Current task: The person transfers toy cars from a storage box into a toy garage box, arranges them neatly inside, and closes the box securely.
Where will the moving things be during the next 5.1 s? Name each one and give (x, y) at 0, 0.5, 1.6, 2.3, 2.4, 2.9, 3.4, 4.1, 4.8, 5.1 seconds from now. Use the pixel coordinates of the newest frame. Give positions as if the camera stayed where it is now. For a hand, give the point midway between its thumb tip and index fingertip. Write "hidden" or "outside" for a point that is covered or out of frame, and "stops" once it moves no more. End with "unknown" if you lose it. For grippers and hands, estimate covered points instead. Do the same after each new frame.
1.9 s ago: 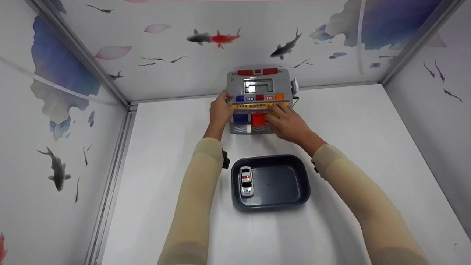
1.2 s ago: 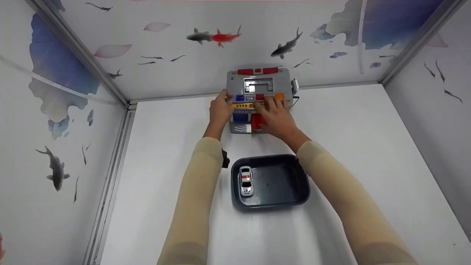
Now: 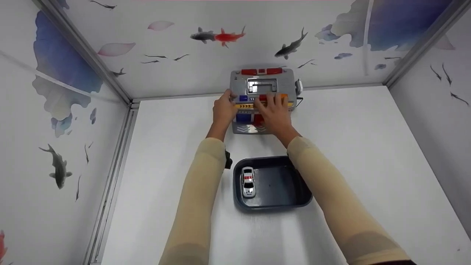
right hand: (262, 113) (264, 110) (262, 108) (260, 113) (261, 114) (260, 119) (255, 117) (245, 122) stops

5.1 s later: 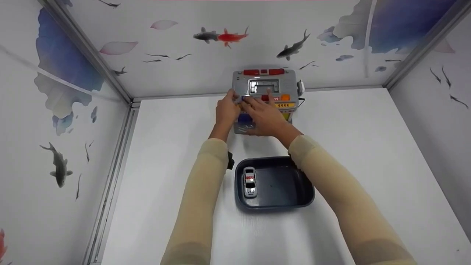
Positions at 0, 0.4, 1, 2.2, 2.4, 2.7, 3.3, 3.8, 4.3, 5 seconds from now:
right hand: (246, 120) (247, 118) (249, 122) (263, 159) (261, 167) (256, 177) (250, 190) stops

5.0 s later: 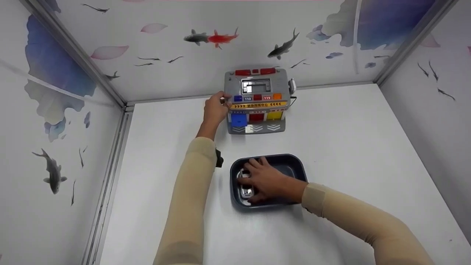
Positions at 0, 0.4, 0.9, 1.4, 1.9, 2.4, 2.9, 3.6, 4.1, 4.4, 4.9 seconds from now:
white toy police car: (247, 183) (249, 182) (252, 174) (258, 158) (260, 145) (260, 137) (253, 136) (245, 136) stops
right hand: (246, 191) (247, 190) (251, 183) (256, 167) (258, 154) (258, 144) (252, 143) (245, 141) stops

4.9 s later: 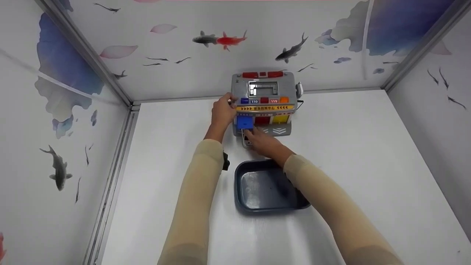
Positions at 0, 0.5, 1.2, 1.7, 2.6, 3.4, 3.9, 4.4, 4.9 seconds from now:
right hand: (249, 141) (251, 140) (250, 143) (253, 141) (250, 145) (254, 143) (255, 142) (253, 139) (259, 138)

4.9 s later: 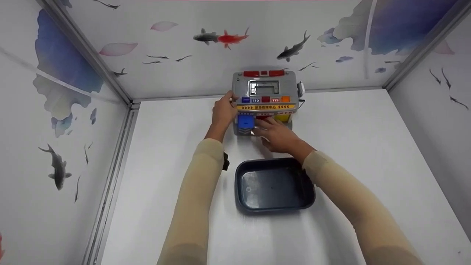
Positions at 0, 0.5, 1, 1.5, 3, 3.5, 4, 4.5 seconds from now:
right hand: (260, 138) (256, 123) (249, 118) (247, 118) (249, 113) (250, 110) stops

